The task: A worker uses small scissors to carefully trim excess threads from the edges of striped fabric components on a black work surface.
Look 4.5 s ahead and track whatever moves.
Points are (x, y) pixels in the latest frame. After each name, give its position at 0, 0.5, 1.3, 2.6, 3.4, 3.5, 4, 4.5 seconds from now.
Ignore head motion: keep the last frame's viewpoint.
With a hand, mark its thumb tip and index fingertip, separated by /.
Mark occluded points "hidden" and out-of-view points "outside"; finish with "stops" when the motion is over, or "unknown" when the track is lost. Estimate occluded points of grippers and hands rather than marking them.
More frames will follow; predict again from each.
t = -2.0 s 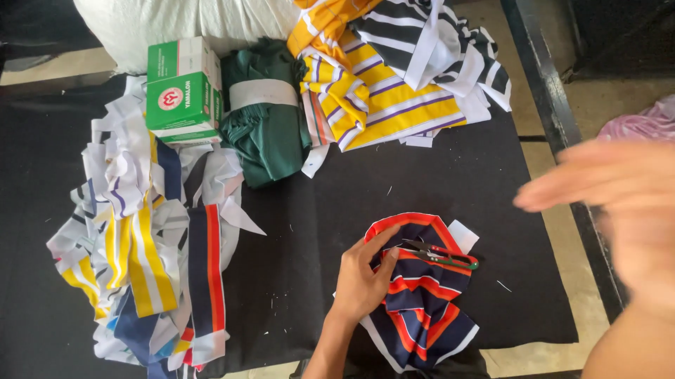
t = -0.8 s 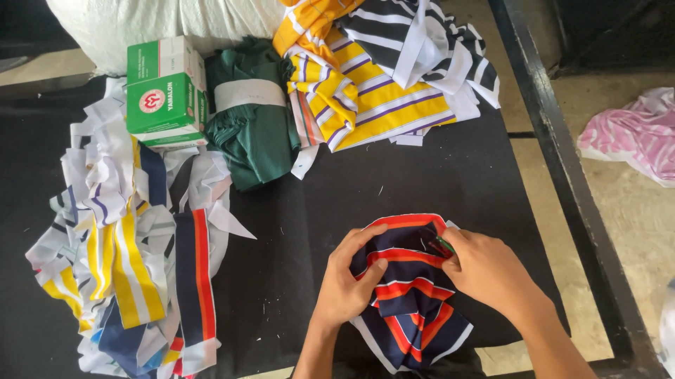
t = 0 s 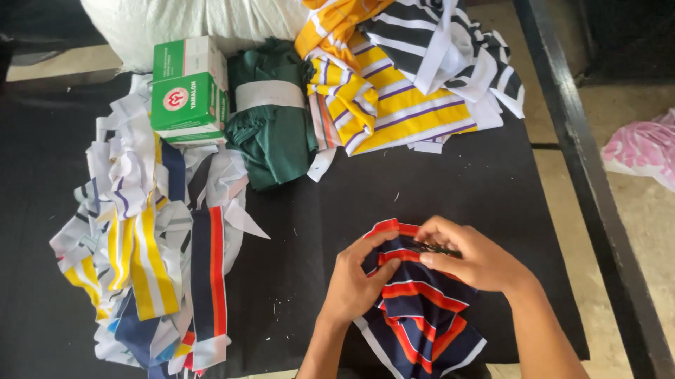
left hand: (398, 259)/(399, 233) (406, 265)/(408, 241) (409, 271)/(411, 239) stops
right hand: (421, 258)/(413, 248) (425, 268)/(418, 262) (414, 267)/(411, 268) stops

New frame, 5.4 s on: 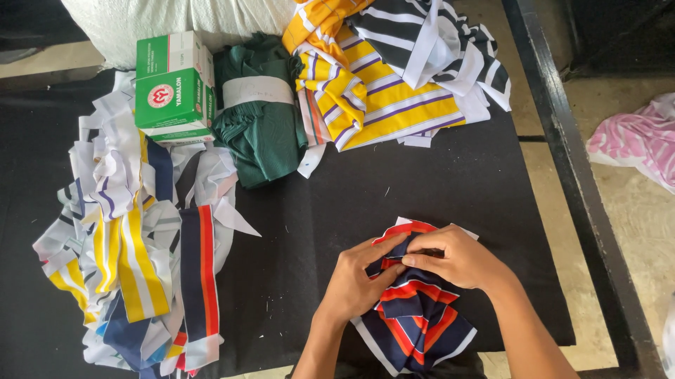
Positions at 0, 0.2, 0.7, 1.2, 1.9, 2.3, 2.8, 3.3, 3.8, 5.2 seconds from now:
small black thread snips: (428, 253) (431, 252) (428, 253) (428, 253) (435, 242) (471, 225) (445, 235) (445, 228) (437, 224) (432, 254)
left hand: (403, 267)/(405, 233) (404, 267)/(404, 232) (403, 267)/(405, 234) (403, 268)/(405, 234) (389, 264)/(405, 241) (398, 264)/(399, 244) (374, 258)/(375, 264) (373, 251)/(384, 225) (395, 264)/(395, 239) (399, 265)/(400, 236)
right hand: (404, 261)/(407, 266) (408, 259)/(408, 266) (403, 261)/(406, 267) (403, 262)/(405, 266) (409, 258)/(398, 228) (447, 232)/(453, 239) (423, 249)/(425, 244) (423, 234)/(424, 236) (418, 233)/(411, 214) (408, 261)/(402, 259)

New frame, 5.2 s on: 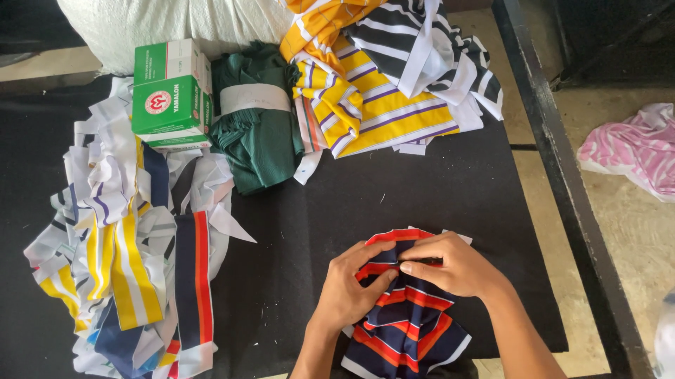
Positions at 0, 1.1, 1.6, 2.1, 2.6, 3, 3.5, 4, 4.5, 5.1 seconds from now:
right hand: (402, 268)/(396, 266) (402, 268)/(396, 267) (400, 267)/(395, 266) (401, 268)/(396, 268) (399, 267)/(402, 275) (398, 268)/(402, 276) (396, 268)/(397, 276) (396, 268)/(406, 279) stops

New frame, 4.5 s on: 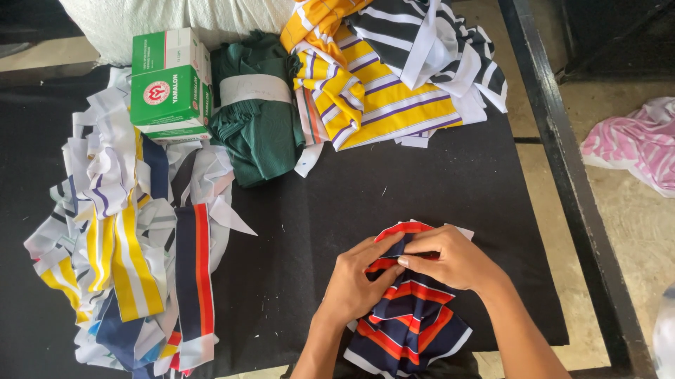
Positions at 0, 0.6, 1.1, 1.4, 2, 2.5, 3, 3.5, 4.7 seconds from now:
small black thread snips: (425, 255) (425, 255) (423, 256) (425, 256) (442, 233) (478, 215) (488, 216) (472, 232) (474, 218)
left hand: (401, 268)/(401, 233) (400, 268)/(402, 232) (401, 268)/(403, 232) (401, 268)/(401, 231) (383, 269)/(388, 228) (389, 251)/(390, 249) (408, 273)/(413, 252) (372, 260)/(357, 273) (379, 262)/(388, 254)
right hand: (399, 259)/(412, 273) (400, 261)/(408, 273) (397, 262)/(400, 269) (404, 263)/(406, 270) (419, 246)/(423, 251) (461, 234)/(458, 232) (468, 232)/(464, 233) (454, 253)/(451, 252) (457, 230)/(440, 226)

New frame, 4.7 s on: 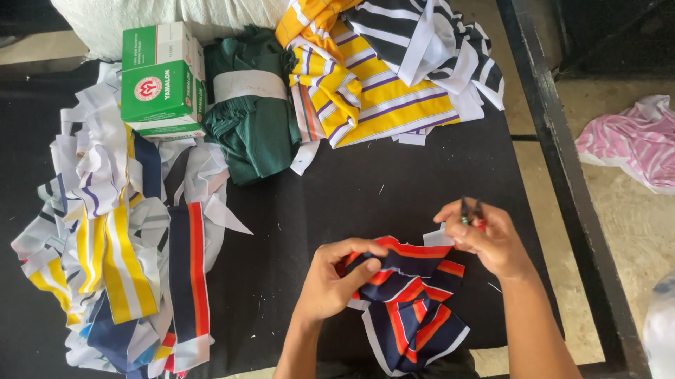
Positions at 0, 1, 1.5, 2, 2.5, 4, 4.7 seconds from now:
small black thread snips: (472, 216) (436, 255) stops
left hand: (378, 261)/(387, 253) (392, 262)/(401, 255) (398, 265)/(399, 246) (401, 268)/(403, 245) (404, 268)/(406, 244) (405, 269)/(411, 245) (406, 270)/(411, 245)
right hand: (456, 229)/(438, 224) (426, 265)/(403, 255) (426, 267)/(406, 256) (419, 264)/(406, 251) (415, 262)/(408, 259) (415, 264)/(409, 266) (415, 263)/(410, 266)

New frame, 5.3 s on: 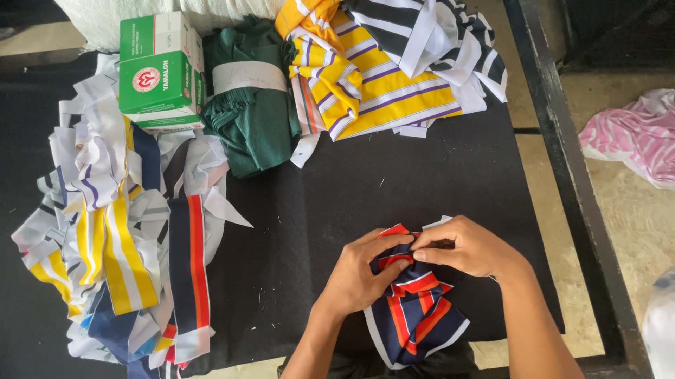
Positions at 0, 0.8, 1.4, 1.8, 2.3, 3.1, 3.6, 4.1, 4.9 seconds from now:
small black thread snips: (438, 244) (437, 245) (436, 245) (432, 247) (432, 246) (455, 228) (446, 222) (490, 207) (462, 216)
left hand: (405, 262)/(411, 237) (406, 261)/(411, 235) (406, 261)/(412, 233) (406, 262)/(412, 232) (404, 262)/(411, 232) (402, 259)/(408, 229) (393, 257)/(400, 229) (368, 248)/(369, 243) (373, 233)/(385, 241)
right hand: (415, 255)/(411, 261) (412, 255)/(410, 262) (411, 257)/(408, 262) (407, 258)/(404, 262) (408, 258)/(403, 261) (434, 237)/(422, 233) (423, 236)/(430, 242) (464, 226)/(462, 226) (436, 229)/(435, 231)

